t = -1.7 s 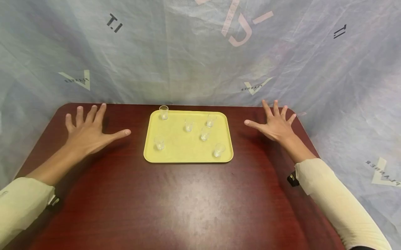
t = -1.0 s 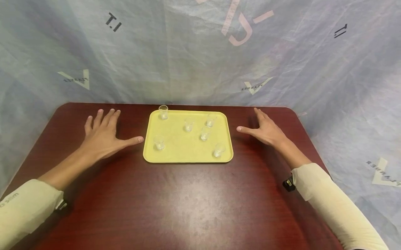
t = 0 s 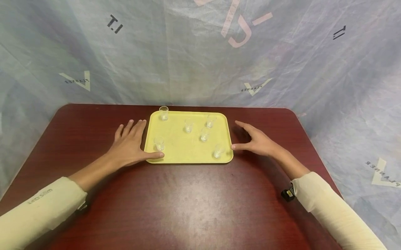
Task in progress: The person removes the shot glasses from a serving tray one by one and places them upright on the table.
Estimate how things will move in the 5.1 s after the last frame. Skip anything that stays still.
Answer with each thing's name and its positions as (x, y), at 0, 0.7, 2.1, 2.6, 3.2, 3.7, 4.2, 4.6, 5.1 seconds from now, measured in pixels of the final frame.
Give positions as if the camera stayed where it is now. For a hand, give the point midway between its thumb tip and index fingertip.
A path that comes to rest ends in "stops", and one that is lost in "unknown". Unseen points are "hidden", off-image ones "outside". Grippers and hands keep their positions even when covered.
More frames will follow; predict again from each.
clear shot glass: (218, 151) (218, 151) (219, 147) (222, 141) (231, 130) (239, 124) (244, 119) (247, 116) (248, 114)
right hand: (235, 134) (226, 142) (216, 149) (219, 141) (228, 129) (237, 121) (242, 116) (244, 113) (247, 110)

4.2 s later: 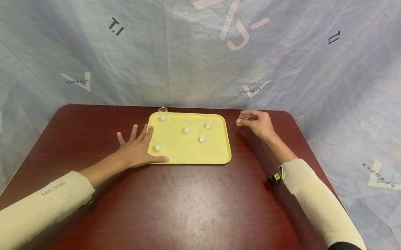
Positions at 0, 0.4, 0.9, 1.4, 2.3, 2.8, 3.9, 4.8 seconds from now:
clear shot glass: (242, 120) (245, 117) (246, 115) (248, 113) stops
right hand: (240, 117) (243, 115) (245, 112) (246, 111) (247, 110) (251, 116) (232, 128) (205, 142)

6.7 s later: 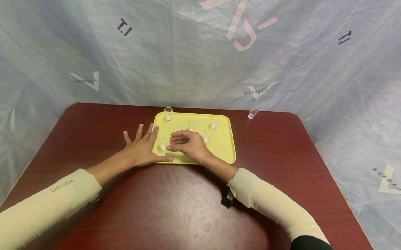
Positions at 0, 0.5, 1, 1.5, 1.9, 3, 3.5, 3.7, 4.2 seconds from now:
clear shot glass: (163, 144) (163, 143) (163, 145) (165, 146) (173, 146) (201, 149) (217, 144) (223, 141) (235, 137)
right hand: (169, 142) (163, 142) (162, 145) (165, 145) (171, 145) (200, 148) (217, 142) (223, 140) (236, 135)

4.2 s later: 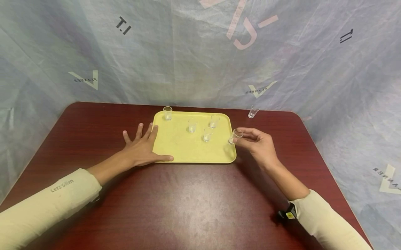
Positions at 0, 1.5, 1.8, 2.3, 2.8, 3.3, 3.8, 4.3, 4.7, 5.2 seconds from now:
clear shot glass: (235, 137) (263, 123) (264, 121) (265, 119) (267, 116) stops
right hand: (236, 135) (266, 120) (267, 118) (267, 116) (268, 113) (269, 112) (269, 113) (273, 115) (275, 119) (271, 123)

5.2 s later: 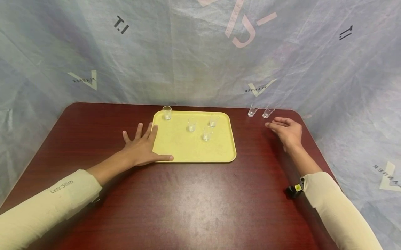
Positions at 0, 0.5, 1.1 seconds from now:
right hand: (271, 121) (257, 121) (232, 125)

